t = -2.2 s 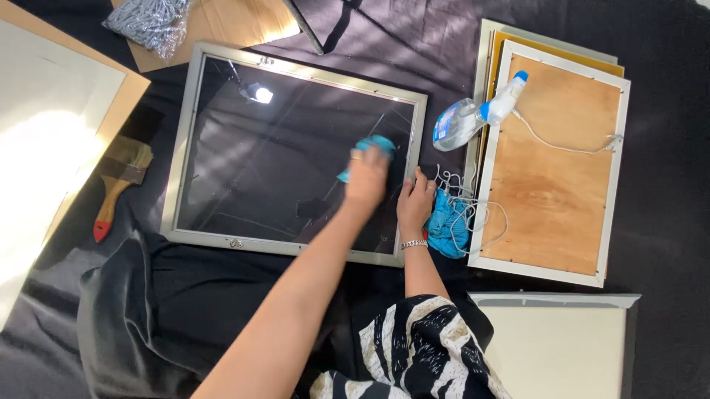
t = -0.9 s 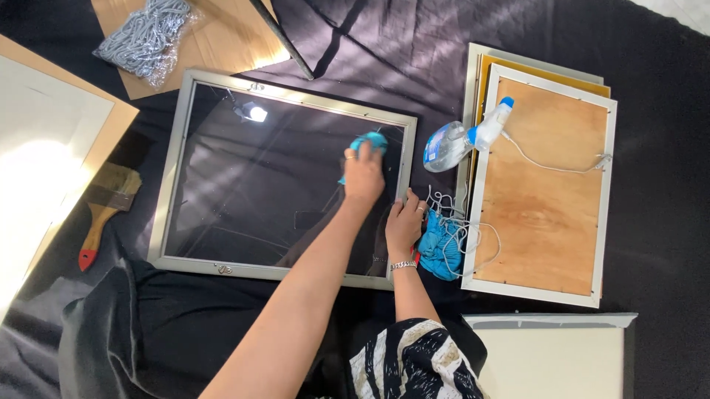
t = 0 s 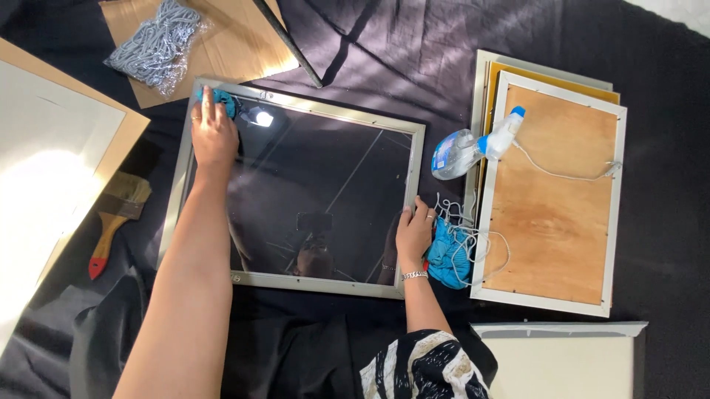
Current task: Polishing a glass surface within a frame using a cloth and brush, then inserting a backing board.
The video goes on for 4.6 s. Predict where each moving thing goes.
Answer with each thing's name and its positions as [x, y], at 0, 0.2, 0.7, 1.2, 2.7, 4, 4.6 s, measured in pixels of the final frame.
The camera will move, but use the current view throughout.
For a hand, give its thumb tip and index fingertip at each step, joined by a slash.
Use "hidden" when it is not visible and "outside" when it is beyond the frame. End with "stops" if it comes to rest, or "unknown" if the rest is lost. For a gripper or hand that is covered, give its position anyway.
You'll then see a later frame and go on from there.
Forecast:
blue polishing cloth: [216, 104] [221, 102] [352, 139] [349, 157] [198, 196] [192, 211] [375, 243]
left hand: [225, 116]/[220, 108] [233, 113]/[227, 101] [367, 146]/[366, 134] [351, 167]/[357, 160] [204, 211]/[203, 193] [201, 223]/[199, 217] [391, 259]/[390, 252]

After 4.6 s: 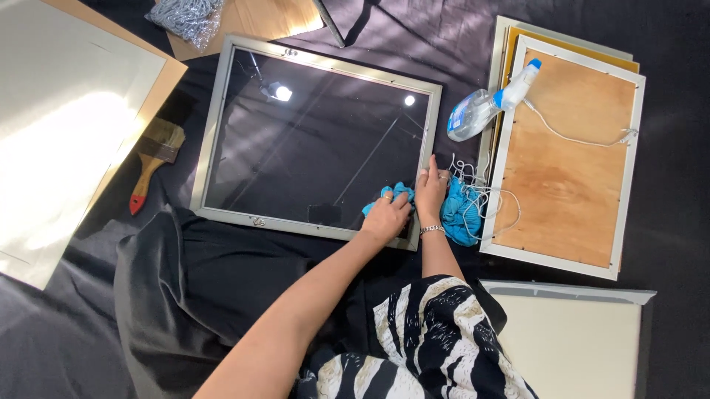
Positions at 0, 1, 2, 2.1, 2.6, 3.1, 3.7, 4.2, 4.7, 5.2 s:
blue polishing cloth: [392, 198] [327, 190] [225, 191] [226, 191] [312, 202] [392, 212] [217, 186] [255, 106] [260, 62] [238, 187]
left hand: [407, 214]/[406, 207] [336, 200]/[342, 197] [215, 198]/[229, 193] [218, 197]/[232, 193] [315, 212]/[325, 209] [409, 222]/[414, 223] [218, 198]/[218, 186] [258, 108]/[261, 102] [289, 87]/[267, 57] [241, 206]/[245, 187]

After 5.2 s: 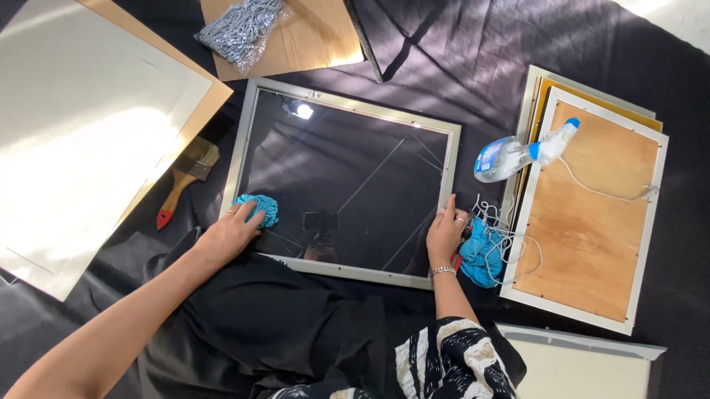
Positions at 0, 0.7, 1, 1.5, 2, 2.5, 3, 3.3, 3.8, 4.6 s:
blue polishing cloth: [256, 211] [301, 102] [293, 164] [304, 185] [335, 120] [327, 235] [370, 132] [371, 159] [370, 224] [394, 229]
left hand: [257, 230]/[263, 212] [304, 98]/[313, 85] [294, 177]/[303, 171] [312, 192]/[318, 188] [341, 117]/[353, 111] [330, 245]/[340, 241] [376, 124]/[384, 113] [382, 172]/[386, 160] [375, 234]/[386, 233] [403, 245]/[415, 241]

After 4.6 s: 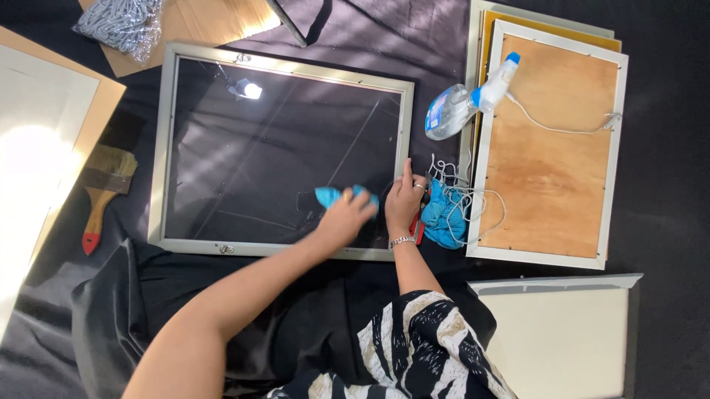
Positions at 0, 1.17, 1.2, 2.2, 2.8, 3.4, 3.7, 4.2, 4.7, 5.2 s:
blue polishing cloth: [349, 199] [372, 121] [372, 120] [365, 188] [365, 221] [388, 104] [380, 104] [365, 190] [305, 233] [217, 226]
left hand: [361, 215]/[373, 209] [386, 129]/[398, 116] [385, 134]/[397, 118] [382, 200]/[390, 196] [375, 228]/[381, 227] [388, 101]/[395, 96] [388, 108]/[399, 97] [375, 204]/[383, 199] [310, 244]/[309, 240] [212, 238]/[216, 233]

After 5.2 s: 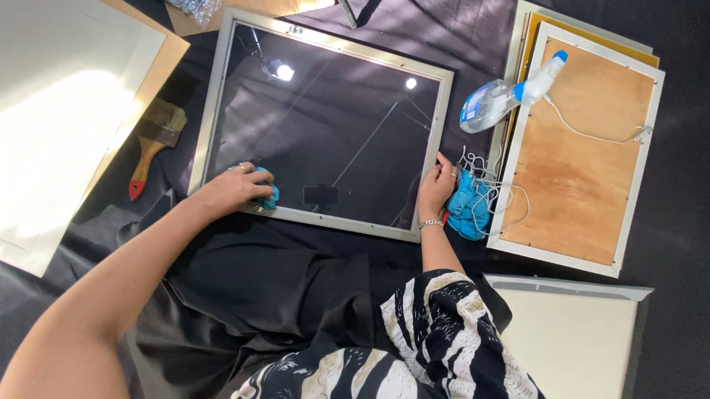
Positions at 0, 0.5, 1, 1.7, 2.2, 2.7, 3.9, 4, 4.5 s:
blue polishing cloth: [262, 190] [212, 186] [229, 152] [254, 55] [291, 77] [419, 102] [359, 83] [405, 103] [288, 81]
left hand: [256, 201]/[261, 196] [205, 180]/[216, 181] [233, 140]/[234, 141] [248, 49]/[247, 21] [314, 61]/[309, 46] [438, 110]/[446, 90] [374, 84]/[377, 82] [421, 109]/[427, 112] [292, 95]/[300, 94]

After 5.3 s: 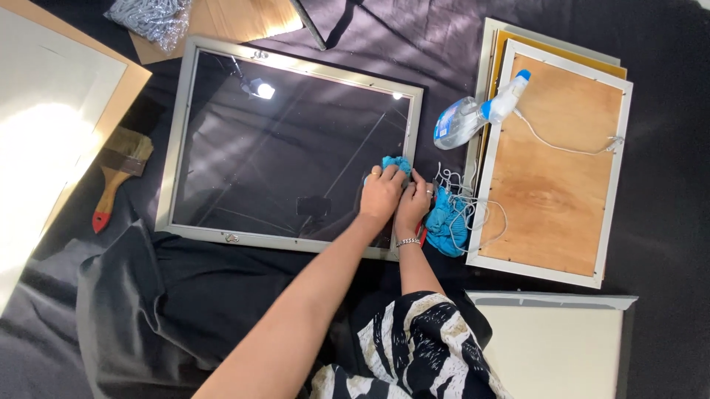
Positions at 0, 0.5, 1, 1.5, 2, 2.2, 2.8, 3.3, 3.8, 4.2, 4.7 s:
blue polishing cloth: [393, 170] [192, 148] [277, 153] [348, 194] [182, 171] [209, 171] [370, 206] [216, 185] [289, 199] [372, 211] [252, 210]
left hand: [399, 180]/[402, 180] [203, 166]/[202, 161] [287, 170]/[290, 161] [348, 199]/[353, 203] [185, 178]/[188, 182] [224, 186]/[221, 181] [383, 216]/[390, 211] [206, 192]/[218, 186] [292, 210]/[304, 209] [381, 224]/[396, 219] [238, 218]/[253, 220]

